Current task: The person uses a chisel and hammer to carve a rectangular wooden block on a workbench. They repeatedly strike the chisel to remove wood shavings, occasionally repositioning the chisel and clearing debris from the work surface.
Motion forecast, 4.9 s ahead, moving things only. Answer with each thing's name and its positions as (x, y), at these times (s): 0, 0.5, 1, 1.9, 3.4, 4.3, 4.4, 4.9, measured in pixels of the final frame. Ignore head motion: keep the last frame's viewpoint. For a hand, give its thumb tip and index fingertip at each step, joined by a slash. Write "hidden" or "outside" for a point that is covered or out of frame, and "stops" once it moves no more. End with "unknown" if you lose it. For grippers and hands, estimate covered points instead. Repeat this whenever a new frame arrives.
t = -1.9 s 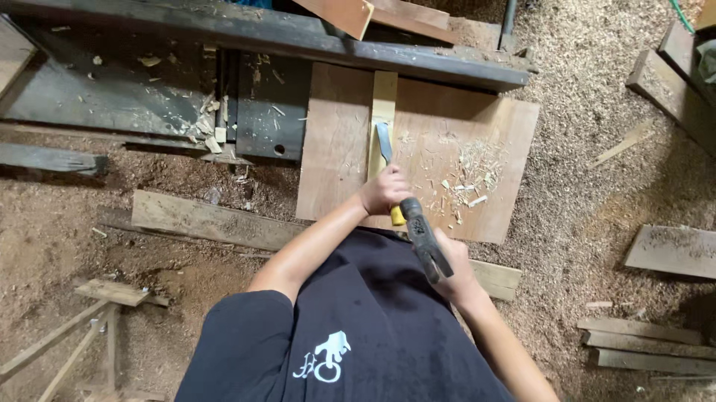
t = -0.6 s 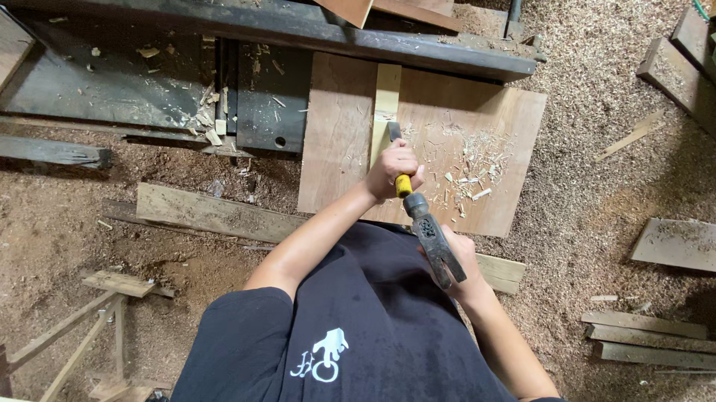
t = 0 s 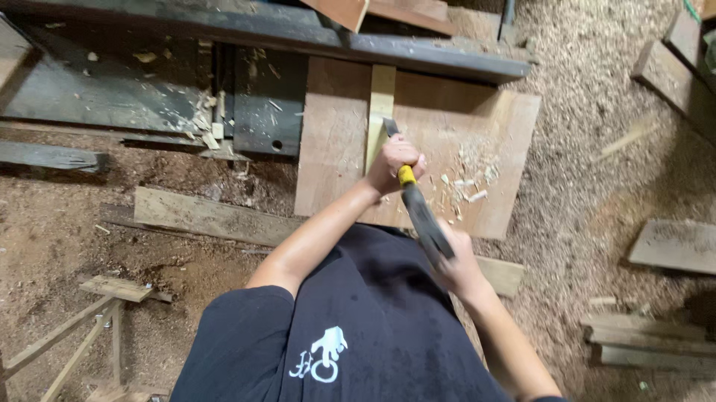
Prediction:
yellow-handled chisel: (399, 152) (399, 153) (389, 162) (390, 156) (389, 163) (389, 153) stops
claw hammer: (426, 226) (421, 223) (432, 225) (430, 230) (423, 227) (413, 231) (422, 247) (420, 240)
left hand: (425, 157)/(408, 169) (423, 174)/(407, 181) (411, 187)/(405, 188) (414, 165)/(397, 176) (409, 192)/(405, 190) (413, 161)/(395, 173) (412, 160)/(395, 172) (413, 166)/(395, 177)
right hand: (421, 240)/(423, 230) (419, 235)/(419, 231) (423, 234)/(424, 227) (417, 236)/(417, 229) (412, 236)/(414, 228) (411, 241)/(411, 234) (412, 243)/(411, 239) (410, 235)/(412, 231)

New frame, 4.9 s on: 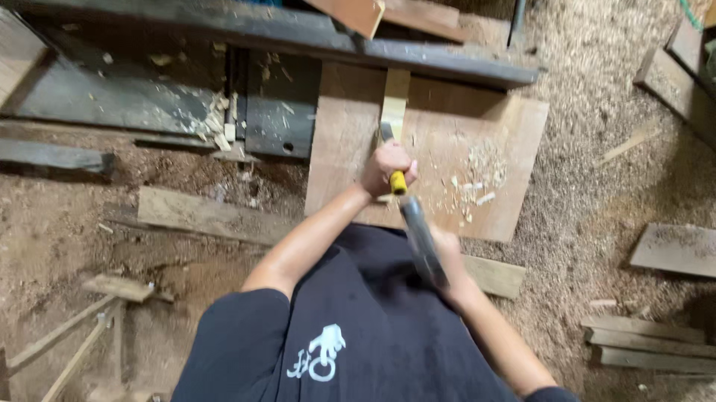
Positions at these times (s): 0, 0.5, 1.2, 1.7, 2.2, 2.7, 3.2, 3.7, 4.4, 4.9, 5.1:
yellow-handled chisel: (393, 157) (393, 158) (396, 166) (398, 160) (401, 167) (404, 165) (404, 154) (403, 169) (406, 162) stops
claw hammer: (422, 241) (417, 237) (435, 236) (431, 253) (416, 241) (441, 236) (427, 232) (441, 235) (443, 234) (442, 236) (431, 230)
left hand: (416, 168)/(398, 179) (412, 175)/(395, 183) (419, 179)/(403, 186) (420, 169)/(403, 178) (416, 196)/(407, 196) (428, 183)/(413, 188) (427, 164)/(411, 172) (422, 195)/(422, 193) (430, 172)/(412, 181) stops
right hand: (412, 236)/(414, 233) (411, 241)/(412, 237) (429, 242)/(428, 234) (420, 251)/(418, 243) (413, 248)/(409, 237) (434, 242)/(434, 236) (424, 240)/(419, 223) (427, 234)/(430, 230) (428, 235)/(429, 232) (429, 239)/(429, 233) (426, 241)/(425, 235)

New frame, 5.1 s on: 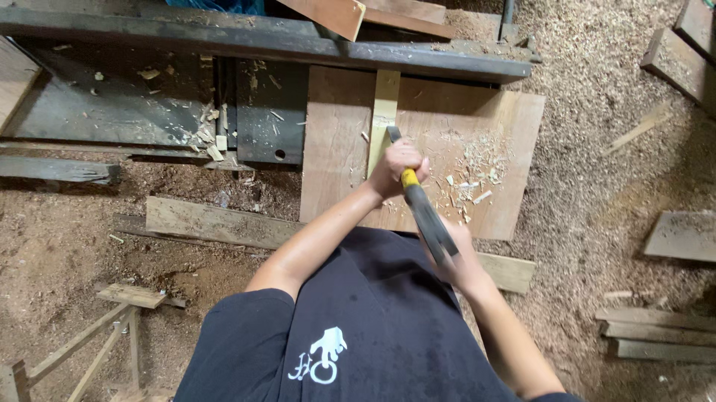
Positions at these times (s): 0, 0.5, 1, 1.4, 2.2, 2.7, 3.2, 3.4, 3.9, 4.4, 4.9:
yellow-handled chisel: (402, 156) (401, 152) (397, 164) (403, 171) (400, 156) (398, 168) (389, 163) (392, 162) (395, 161) (392, 175) (417, 174)
claw hammer: (430, 224) (422, 223) (439, 227) (445, 223) (446, 242) (428, 231) (436, 227) (433, 237) (418, 240) (426, 236) (442, 196)
left hand: (426, 161)/(410, 172) (425, 162)/(409, 174) (416, 197)/(406, 195) (423, 202)/(414, 199) (426, 158)/(409, 170) (418, 191)/(412, 190) (414, 177)/(397, 186) (415, 175)/(399, 183) (418, 173)/(400, 179) (408, 201)/(404, 201) (439, 204)/(442, 196)
right hand: (425, 236)/(424, 230) (421, 237)/(415, 218) (426, 234)/(429, 231) (431, 225)/(437, 229) (428, 236)/(429, 229) (421, 238)/(419, 229) (423, 228)/(424, 223) (417, 236)/(417, 231) (417, 248)/(415, 229) (426, 243)/(423, 231) (423, 210)/(443, 200)

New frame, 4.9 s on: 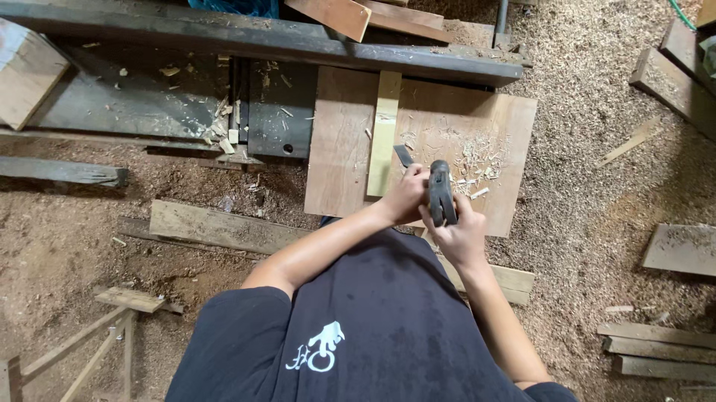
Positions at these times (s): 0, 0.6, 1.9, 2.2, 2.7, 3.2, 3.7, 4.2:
yellow-handled chisel: (416, 175) (425, 201) (432, 193) (424, 182) (404, 188) (396, 169) stops
claw hammer: (441, 195) (457, 200) (476, 192) (467, 183) (445, 187) (451, 207) (446, 205) (433, 233)
pale rectangular wooden block: (384, 134) (368, 133) (380, 121) (385, 120) (384, 111) stops
left hand: (438, 206)/(441, 197) (382, 144)/(354, 131) (379, 188)/(377, 133) (381, 186)/(378, 139) (425, 199)/(428, 184) (422, 182)/(404, 189) (420, 177)/(406, 182) (418, 168)/(406, 179)
right hand: (422, 209)/(442, 199) (439, 210)/(455, 210) (449, 199)/(470, 204) (440, 190)/(463, 197) (424, 202)/(440, 191) (433, 211)/(446, 213) (429, 211)/(439, 205) (427, 241)/(426, 229)

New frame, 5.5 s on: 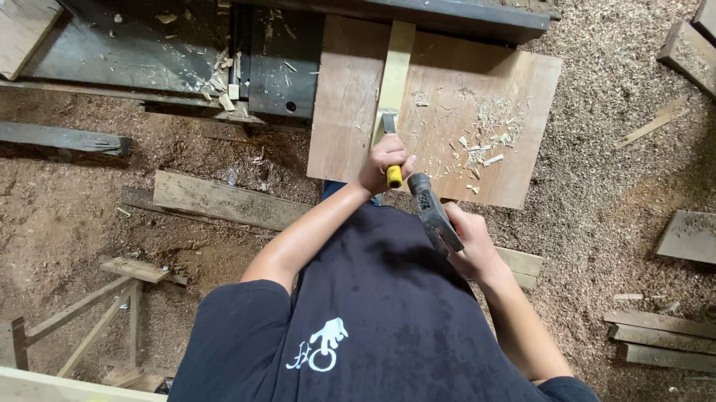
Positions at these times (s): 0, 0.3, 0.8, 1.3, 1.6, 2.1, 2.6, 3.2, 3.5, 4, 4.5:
claw hammer: (435, 216) (430, 219) (414, 212) (416, 220) (428, 225) (398, 212) (421, 210) (418, 220) (418, 225) (416, 218) (424, 221)
left hand: (413, 159)/(400, 166) (414, 158)/(402, 167) (421, 151)/(408, 160) (408, 171)/(396, 176) (406, 157)/(392, 164) (407, 145)/(396, 156) (412, 167)/(401, 170) (416, 148)/(401, 158) (414, 144)/(401, 154) (410, 171)/(401, 175) (416, 145)/(402, 157)
right hand: (431, 226)/(435, 219) (427, 228)/(432, 221) (419, 220)/(423, 216) (415, 229)/(422, 227) (424, 233)/(428, 224) (404, 223)/(416, 218) (419, 219)/(425, 219) (416, 231)/(421, 223) (407, 229)/(416, 224) (414, 227)/(417, 221) (420, 234)/(422, 224)

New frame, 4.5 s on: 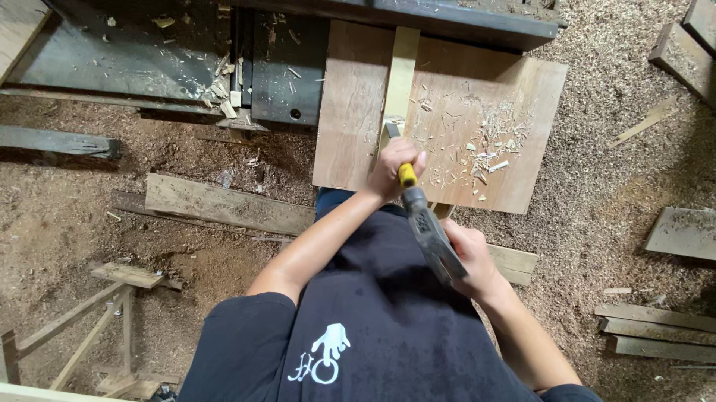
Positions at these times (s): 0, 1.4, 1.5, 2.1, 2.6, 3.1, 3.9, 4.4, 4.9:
yellow-handled chisel: (401, 154) (392, 155) (392, 156) (392, 155) (394, 170) (400, 171) (405, 164) (406, 163) (397, 168)
claw hammer: (433, 234) (431, 239) (415, 222) (406, 231) (419, 232) (431, 230) (437, 238) (437, 246) (437, 237)
left hand: (424, 156)/(409, 167) (414, 158)/(400, 168) (416, 162)/(400, 173) (415, 163)/(402, 174) (414, 195)/(407, 192) (424, 184)/(409, 188) (428, 173)/(416, 183) (428, 167)/(414, 176) (420, 181)/(408, 186)
right hand: (429, 247)/(430, 237) (422, 248)/(426, 241) (414, 236)/(421, 236) (406, 237)/(419, 239) (418, 240)/(426, 238) (428, 241)/(431, 235) (430, 248)/(436, 242) stops

